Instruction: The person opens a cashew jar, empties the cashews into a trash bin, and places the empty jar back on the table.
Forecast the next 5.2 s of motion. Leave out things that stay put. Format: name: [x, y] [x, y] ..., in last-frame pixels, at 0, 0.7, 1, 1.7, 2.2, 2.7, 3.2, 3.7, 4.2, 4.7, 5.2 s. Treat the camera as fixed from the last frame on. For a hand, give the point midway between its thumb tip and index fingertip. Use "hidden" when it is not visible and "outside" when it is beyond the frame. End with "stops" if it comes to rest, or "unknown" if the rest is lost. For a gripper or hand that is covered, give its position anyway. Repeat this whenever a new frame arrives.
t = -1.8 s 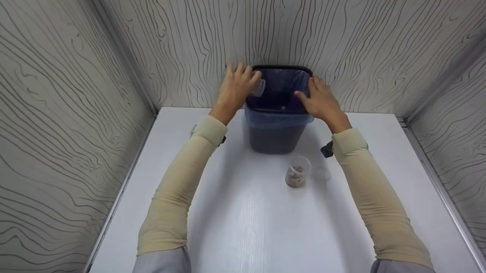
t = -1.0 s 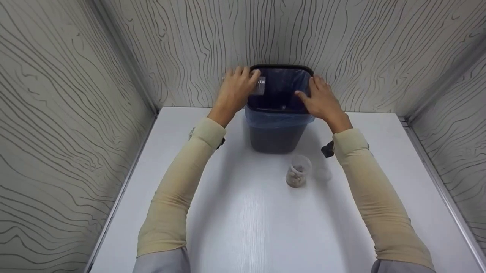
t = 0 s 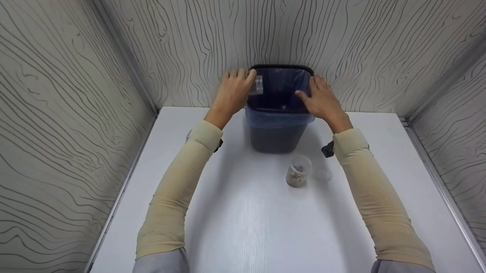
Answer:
small clear glass jar: [255, 86] [255, 87] [253, 88] [251, 90] [250, 91] [247, 93] [243, 95] [241, 96] [240, 98] [239, 103] [238, 106]
left hand: [256, 88] [254, 89] [252, 91] [250, 91] [248, 93] [247, 98] [244, 102] [242, 103] [242, 106] [243, 109] [243, 113]

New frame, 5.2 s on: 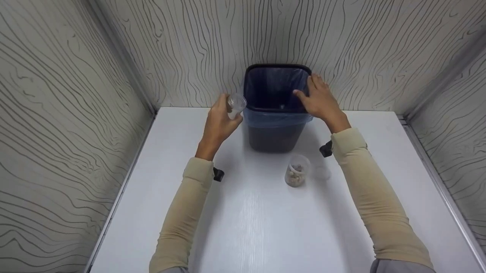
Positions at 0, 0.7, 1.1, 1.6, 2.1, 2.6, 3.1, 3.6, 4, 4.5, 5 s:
small clear glass jar: [235, 106] [233, 109] [232, 113] [232, 117] [233, 120] [234, 125] [234, 129] [234, 134] [234, 137] [233, 141] [232, 145]
left hand: [241, 113] [240, 116] [240, 119] [240, 122] [241, 125] [244, 130] [243, 135] [244, 140] [245, 142] [245, 146] [243, 150]

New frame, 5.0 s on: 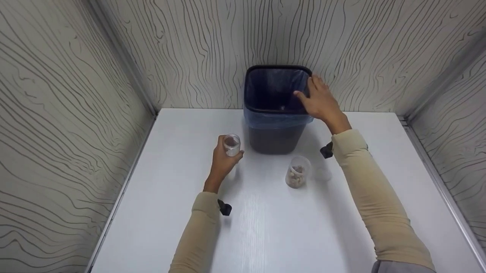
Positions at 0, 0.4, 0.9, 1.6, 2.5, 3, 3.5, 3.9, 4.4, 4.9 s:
small clear glass jar: [232, 146] [232, 150] [232, 153] [231, 156] [230, 160] [229, 162] stops
left hand: [244, 151] [244, 154] [244, 158] [243, 161] [243, 165] stops

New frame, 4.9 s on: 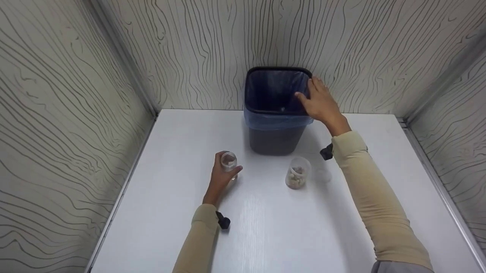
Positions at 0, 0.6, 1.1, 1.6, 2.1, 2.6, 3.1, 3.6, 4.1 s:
left hand: [241, 165] [242, 163] [241, 161] [241, 160] [242, 158] [243, 157] [243, 154] [247, 152] [249, 151]
right hand: [309, 93] [310, 93] [311, 92] [313, 92] [313, 93] [314, 93] [314, 96] [316, 97] [318, 99]

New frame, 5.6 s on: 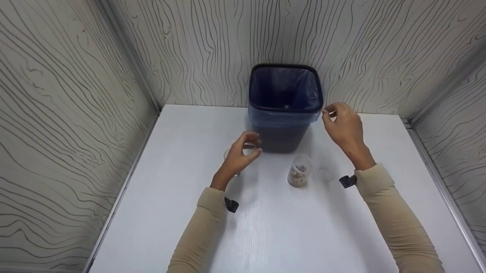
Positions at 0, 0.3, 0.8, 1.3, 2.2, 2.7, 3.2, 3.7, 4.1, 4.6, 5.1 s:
left hand: [266, 149] [269, 150] [275, 153] [281, 156] [287, 163] [291, 166] [295, 170] [301, 175] [304, 176] stops
right hand: [332, 118] [329, 123] [322, 133] [318, 141] [312, 149] [310, 153] [307, 158] [303, 163] [303, 167] [303, 170] [302, 171]

